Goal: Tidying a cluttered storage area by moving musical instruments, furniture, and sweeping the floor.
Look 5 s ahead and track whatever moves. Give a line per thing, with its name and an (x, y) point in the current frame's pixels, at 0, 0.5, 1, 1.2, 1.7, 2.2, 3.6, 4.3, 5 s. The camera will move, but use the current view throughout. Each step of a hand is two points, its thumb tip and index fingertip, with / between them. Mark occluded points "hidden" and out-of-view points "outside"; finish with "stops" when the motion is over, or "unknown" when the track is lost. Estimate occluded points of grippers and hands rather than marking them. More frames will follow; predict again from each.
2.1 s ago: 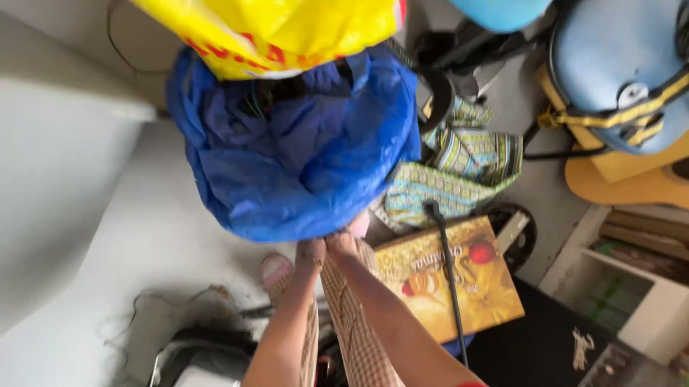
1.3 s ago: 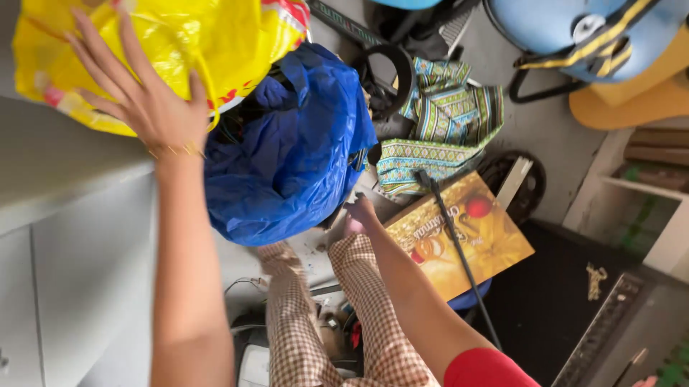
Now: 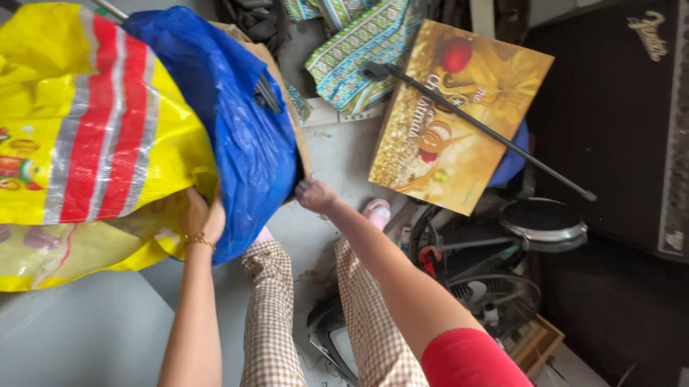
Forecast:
yellow plastic shopping bag: (97, 145) (103, 131) (411, 157) (434, 182) (425, 259) (407, 347) outside hidden hidden
cardboard box with blue plastic bag: (237, 129) (232, 125) (399, 81) (389, 93) (428, 141) stops
left hand: (221, 184)/(194, 181) (233, 201)/(207, 209) (491, 129)/(472, 117) (450, 86)/(410, 81) (464, 123)/(443, 114) (197, 255)/(340, 287) (332, 267)/(308, 182) (390, 45)/(396, 34) (333, 105)/outside
right hand: (303, 200)/(304, 198) (283, 194)/(280, 193) (479, 69)/(482, 69) (685, 18)/(684, 11) (479, 194)/(483, 181) (370, 180)/(387, 169) (351, 320)/(366, 316) (640, 214)/(609, 234) (460, 159)/(458, 153)

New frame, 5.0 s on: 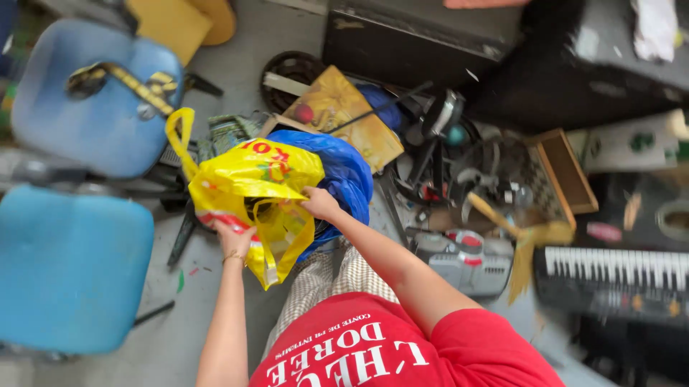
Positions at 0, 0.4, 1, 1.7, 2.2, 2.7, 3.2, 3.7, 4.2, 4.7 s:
yellow plastic shopping bag: (253, 196) (400, 272) outside outside outside outside outside outside (257, 235) (276, 245)
left hand: (257, 225)/(215, 214) (341, 201)/(344, 171) (380, 268)/(388, 256) (435, 285)/(438, 277) (500, 304)/(502, 299) (476, 300)/(477, 291) (491, 268)/(502, 270) (304, 297)/(302, 293) (317, 252)/(291, 235) (371, 237)/(371, 235)
right hand: (299, 197)/(303, 191) (306, 229)/(320, 208) (383, 309)/(383, 305) (437, 307)/(437, 303) (467, 303)/(468, 298) (471, 319)/(468, 314) (513, 296)/(516, 277) (421, 270)/(420, 262) (399, 232)/(399, 230) (395, 196)/(391, 192)

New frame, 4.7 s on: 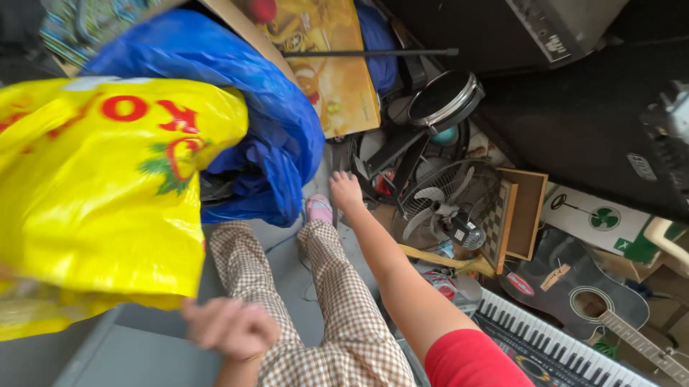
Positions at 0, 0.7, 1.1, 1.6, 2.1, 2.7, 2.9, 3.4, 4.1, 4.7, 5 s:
yellow plastic shopping bag: (102, 199) (102, 199) (102, 199) (164, 229) (228, 233) (245, 283) (209, 269) stops
cardboard box with blue plastic bag: (237, 113) (273, 146) (274, 153) (281, 165) (294, 237) (297, 284) stops
left hand: (253, 305)/(252, 307) (264, 161)/(286, 145) (281, 210)/(280, 194) (246, 250)/(233, 238) (285, 310)/(276, 299) (311, 342)/(295, 335) (315, 364)/(289, 357) outside/(333, 380) outside outside (507, 346)/(503, 319)
right hand: (337, 191)/(334, 183) (333, 171)/(321, 161) (316, 162)/(306, 153) (292, 174)/(285, 164) (281, 306)/(275, 294) (377, 305)/(375, 301) (355, 331)/(354, 328) outside outside/(434, 379) outside/(517, 376) (564, 364)/(534, 336)

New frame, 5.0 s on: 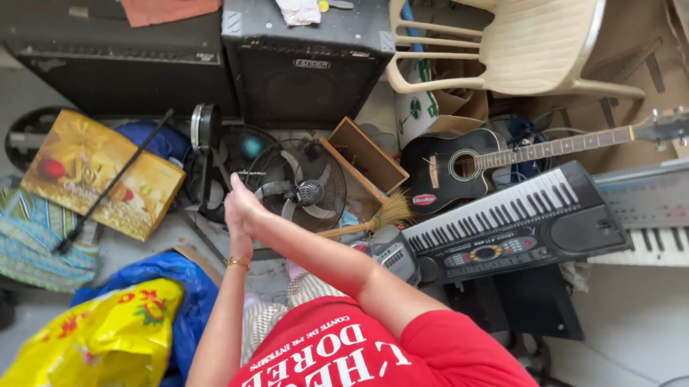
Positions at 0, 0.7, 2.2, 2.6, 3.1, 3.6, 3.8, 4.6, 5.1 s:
straw broom: (368, 225) (368, 225) (368, 225) (370, 229) (304, 196) (108, 215) (78, 210) outside outside
left hand: (237, 203)/(240, 193) (339, 248)/(349, 234) (276, 256)/(270, 240) (296, 258)/(295, 274) (284, 213)/(299, 225) (125, 245)/(139, 237) (99, 264)/(112, 255) outside outside
right hand: (243, 176)/(226, 179) (332, 257)/(312, 257) (297, 254)/(302, 255) (332, 243)/(332, 245) (274, 219)/(274, 226) (163, 230)/(165, 236) (149, 223)/(149, 229) (1, 233)/(7, 237) outside

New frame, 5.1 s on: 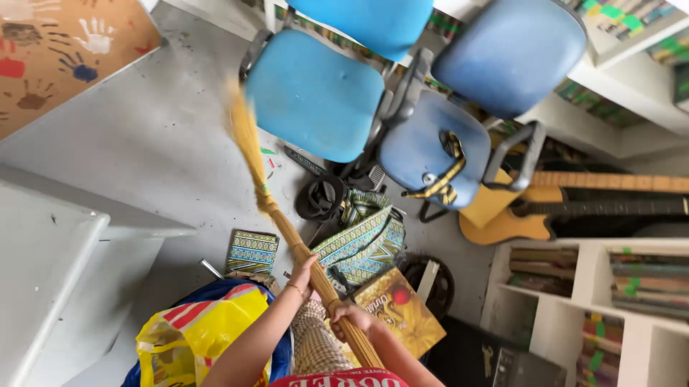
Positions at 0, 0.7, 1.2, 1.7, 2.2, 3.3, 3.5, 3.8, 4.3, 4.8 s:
straw broom: (282, 224) (270, 157) (218, 100) (176, 85) (96, 24) (145, 76) (40, 111) (103, 75) (218, 18) (187, 19)
wooden board with painted handprints: (65, 54) (65, 54) (65, 54) (65, 54) (65, 54) (65, 54) (65, 54) (65, 54) (65, 54) outside
left hand: (313, 254)/(314, 258) (301, 182)/(299, 185) (193, 129)/(189, 128) (143, 126)/(143, 133) (112, 58)/(120, 74) (16, 90)/(24, 91) outside/(3, 66) (35, 31)/(38, 35) outside (122, 1)/outside
right hand: (333, 317)/(333, 320) (324, 225)/(317, 227) (233, 113)/(230, 119) (171, 73)/(168, 78) (118, 2)/(123, 11) (112, 74)/(115, 85) (25, 70)/(24, 87) (103, 43)/(101, 51) outside outside

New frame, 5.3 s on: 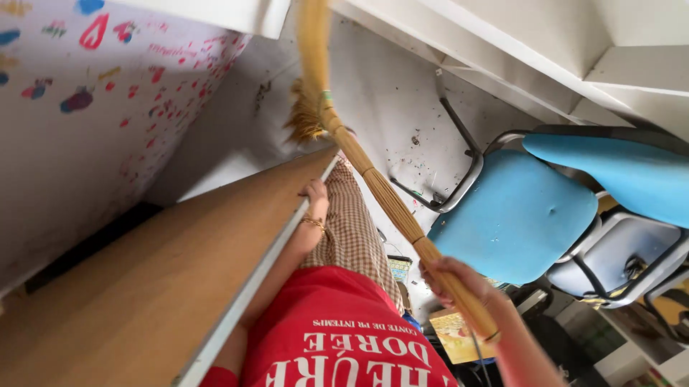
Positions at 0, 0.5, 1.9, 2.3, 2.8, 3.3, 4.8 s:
straw broom: (355, 156) (196, 156) (297, 84) (327, 111) (374, 145) (374, 115) (397, 196)
wooden board with painted handprints: (162, 285) (156, 280) (155, 269) (127, 223) (68, 185) (57, 133) (92, 111)
left hand: (315, 191)/(311, 178) (307, 185)/(299, 174) (301, 160)/(298, 158) (257, 130)/(252, 127) (210, 79)/(202, 74) (174, 85)/(180, 79) (286, 189)/(289, 185)
right hand: (432, 263)/(423, 271) (231, 143)/(231, 153) (338, 113)/(320, 118) (344, 145)/(333, 151) (372, 204)/(359, 204) (389, 163)/(372, 163) (365, 208)/(361, 208)

